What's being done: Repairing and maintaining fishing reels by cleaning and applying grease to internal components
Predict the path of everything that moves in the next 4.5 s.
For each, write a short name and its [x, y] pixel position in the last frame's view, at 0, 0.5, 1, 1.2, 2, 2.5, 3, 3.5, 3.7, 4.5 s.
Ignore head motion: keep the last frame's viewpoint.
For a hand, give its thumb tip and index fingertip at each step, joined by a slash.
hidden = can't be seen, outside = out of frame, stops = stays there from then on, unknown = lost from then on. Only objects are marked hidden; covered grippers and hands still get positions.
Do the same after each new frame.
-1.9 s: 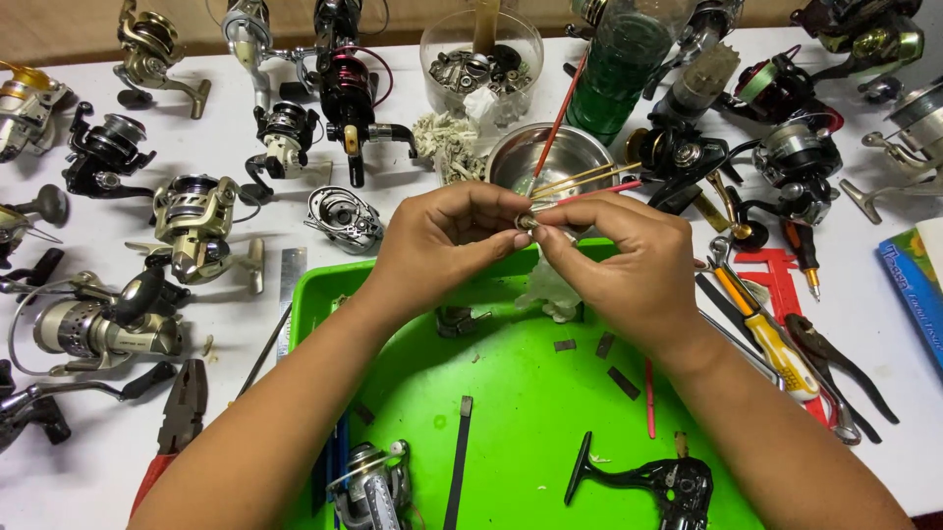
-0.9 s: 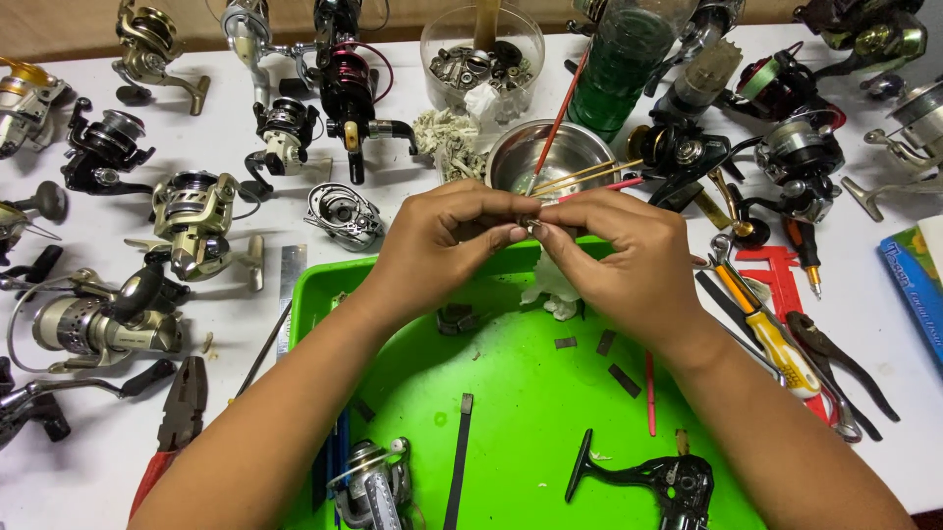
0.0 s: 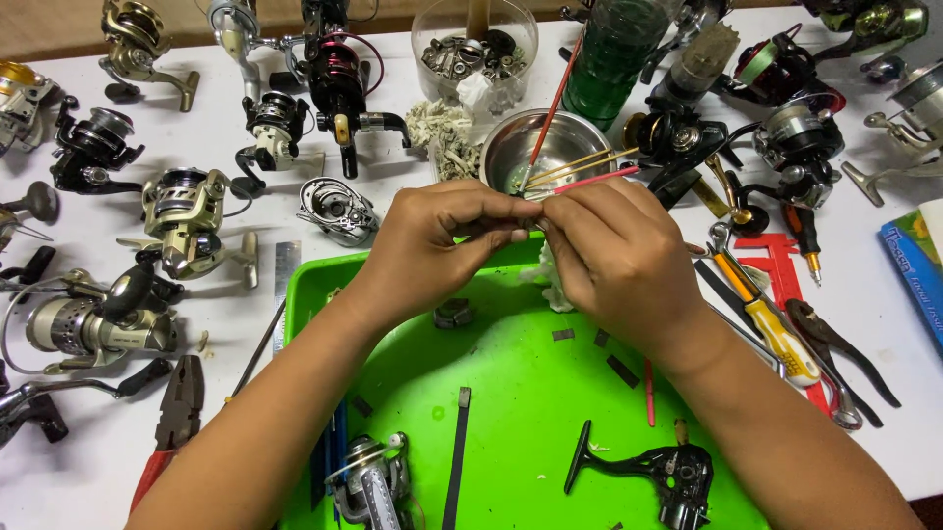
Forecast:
small metal ball bearing: [533, 225] [530, 221] [524, 227] [524, 218] [491, 178] [481, 174] [450, 148] [439, 135] [449, 140] [475, 163]
crumpled white tissue: [551, 280] [548, 275] [544, 282] [541, 276] [551, 352] [549, 381] stops
short wooden stick: [569, 166] [569, 166] [569, 166] [569, 166] [569, 166] [569, 166] [569, 166] [569, 166] [575, 158] [613, 109]
left hand: [527, 233]/[535, 209] [525, 227]/[537, 204] [524, 228]/[536, 209] [522, 225]/[533, 202] [490, 196]/[493, 165] [476, 182]/[482, 162] [441, 152]/[455, 132] [428, 142]/[444, 119] [437, 152]/[452, 122] [463, 174]/[476, 147]
right hand: [546, 212]/[539, 210] [545, 208]/[537, 207] [541, 224]/[528, 217] [539, 214]/[526, 210] [546, 305]/[538, 289] [787, 225]/[789, 149] [702, 224]/[670, 195] [575, 144]/[594, 156] [579, 155]/[589, 154] [602, 149]/[604, 111]

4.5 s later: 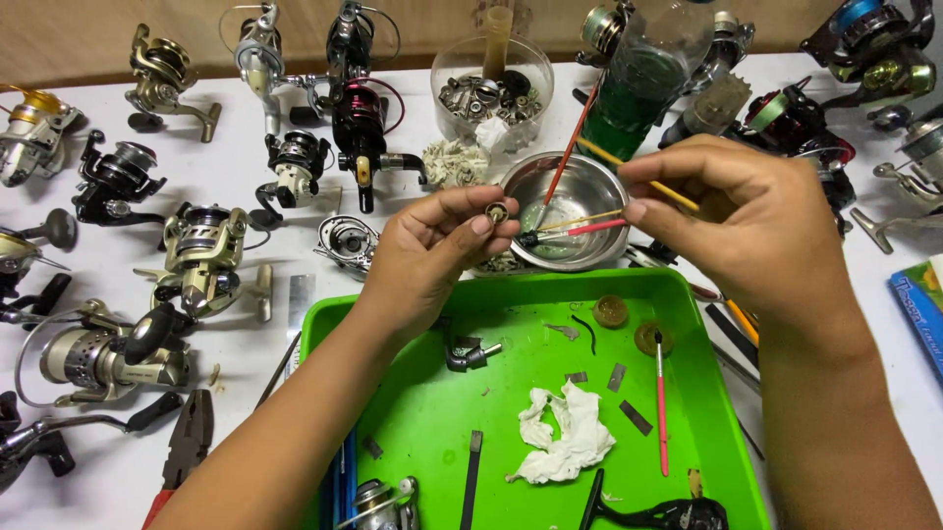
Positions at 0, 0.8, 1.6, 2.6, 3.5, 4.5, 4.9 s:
small metal ball bearing: [497, 213] [513, 227] [512, 228] [528, 244] [526, 247] [513, 235] [508, 233]
short wooden stick: [638, 174] [620, 234] [646, 231] [603, 276] [608, 237] [606, 260] [607, 237]
left hand: [486, 226]/[498, 196] [508, 249]/[515, 211] [503, 240]/[521, 209] [517, 256]/[528, 227] [516, 257]/[533, 232] [510, 255]/[513, 221] [508, 250]/[510, 221]
right hand: [625, 210]/[627, 174] [591, 243]/[618, 235] [604, 237]/[621, 221] [572, 271]/[566, 263] [581, 243]/[574, 234] [560, 257]/[579, 253] [571, 242]/[586, 241]

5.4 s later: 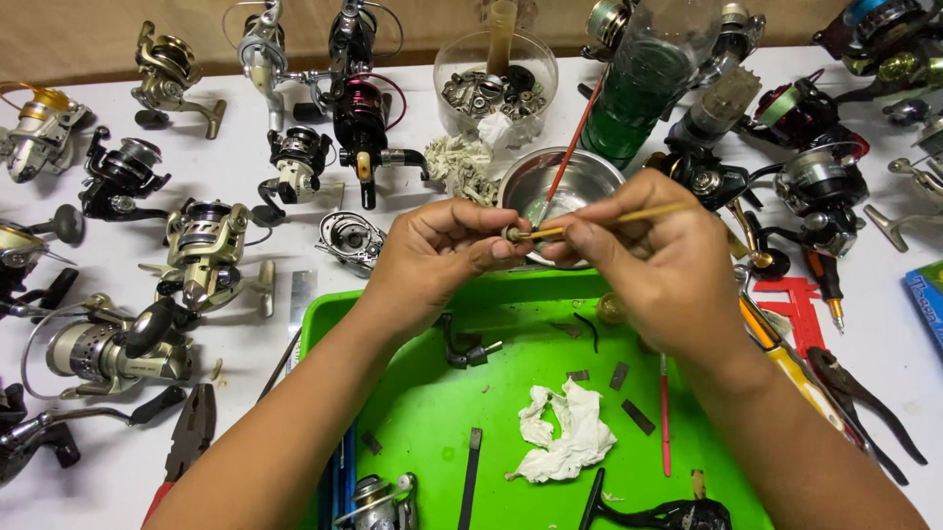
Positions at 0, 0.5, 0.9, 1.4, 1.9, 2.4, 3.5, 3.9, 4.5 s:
short wooden stick: [607, 221] [623, 224] [604, 251] [594, 276] [589, 274] [596, 263] [608, 249] [602, 256] [593, 260]
left hand: [508, 252]/[511, 225] [503, 243]/[509, 212] [509, 254]/[515, 221] [506, 252]/[515, 211] [504, 248]/[513, 216] [496, 239]/[514, 217] [496, 238]/[511, 204] stops
right hand: [570, 231]/[581, 227] [586, 226]/[604, 217] [553, 251]/[562, 246] [548, 275]/[556, 267] [548, 276]/[559, 270] [559, 261]/[556, 254] [567, 248]/[565, 235] [563, 252]/[567, 241] [558, 257]/[553, 248]

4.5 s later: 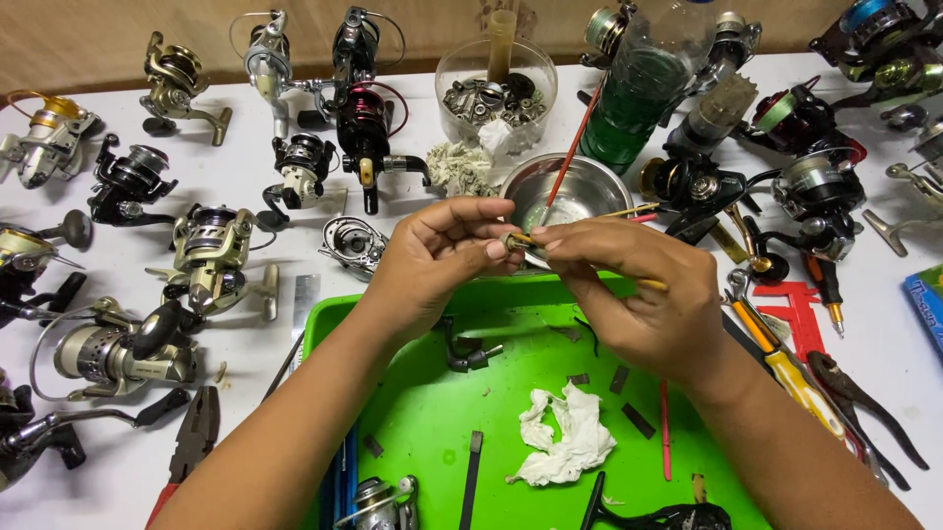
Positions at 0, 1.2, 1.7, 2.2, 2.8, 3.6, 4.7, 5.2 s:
small metal ball bearing: [511, 241] [514, 249] [512, 249] [520, 250] [519, 246] [510, 236] [496, 221] [497, 215]
short wooden stick: [589, 264] [615, 233] [608, 248] [609, 253] [604, 268] [616, 254] [649, 232] [589, 404]
left hand: [501, 251]/[509, 210] [510, 261]/[515, 206] [508, 262]/[513, 203] [512, 266]/[515, 208] [512, 259]/[512, 200] [500, 245]/[511, 221] [488, 230]/[499, 202] [487, 221]/[493, 209]
right hand: [555, 261]/[550, 252] [582, 244]/[596, 239] [576, 258]/[583, 256] [570, 264]/[577, 259] [564, 272]/[572, 268] [571, 255]/[584, 253] [602, 235]/[615, 220] [594, 394]/[550, 374]

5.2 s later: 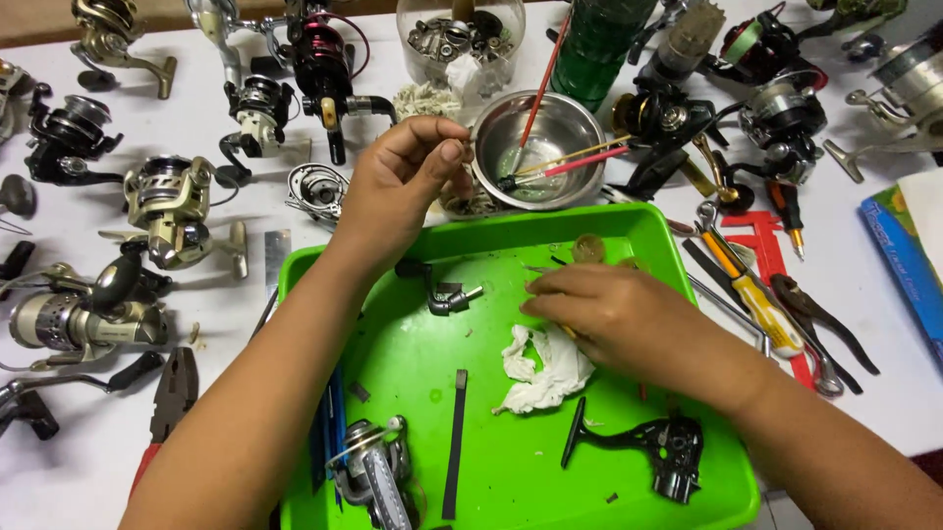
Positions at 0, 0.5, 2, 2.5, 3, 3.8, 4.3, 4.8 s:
small metal ball bearing: [467, 144] [466, 136] [472, 149] [474, 152] [461, 142] [497, 175] [504, 182] [510, 184]
short wooden stick: [567, 330] [550, 383] stops
long wooden stick: [573, 156] [573, 156] [545, 136] [534, 136] [566, 129] [583, 182] [578, 192] hidden
left hand: [457, 149]/[463, 139] [461, 152]/[467, 115] [466, 162]/[480, 135] [468, 165]/[479, 140] [458, 158]/[456, 135] [494, 188]/[500, 154] [493, 193]/[516, 164] [500, 207]/[521, 158]
right hand: [572, 322]/[529, 306] [626, 270]/[589, 256] [563, 143]/[557, 130] [552, 139]/[546, 137] [603, 137]/[580, 122] [544, 182]/[537, 161] [512, 189]/[519, 183] [513, 178]/[524, 182]

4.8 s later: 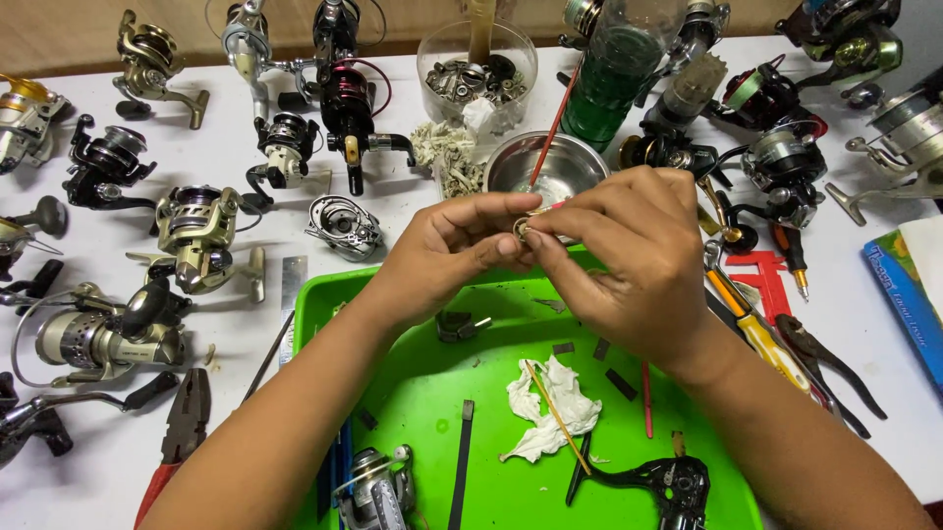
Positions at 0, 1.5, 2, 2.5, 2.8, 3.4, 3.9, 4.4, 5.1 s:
small metal ball bearing: [525, 228] [488, 193] [480, 185] [500, 204] stops
long wooden stick: hidden [555, 189] [603, 134] [665, 152] [640, 169] [624, 190] [606, 223] [612, 205] [614, 177]
left hand: [514, 248]/[534, 202] [481, 201]/[490, 179] [471, 194]/[485, 173] [492, 220]/[502, 191] [492, 219]/[504, 190] [498, 227]/[499, 198] stops
right hand: [528, 225]/[539, 229] [578, 202]/[578, 196] [609, 238]/[592, 131] [602, 167]/[646, 153] [580, 177]/[608, 168] [554, 203]/[593, 189] [535, 222]/[564, 218] [544, 212]/[569, 214] [549, 198]/[582, 184]

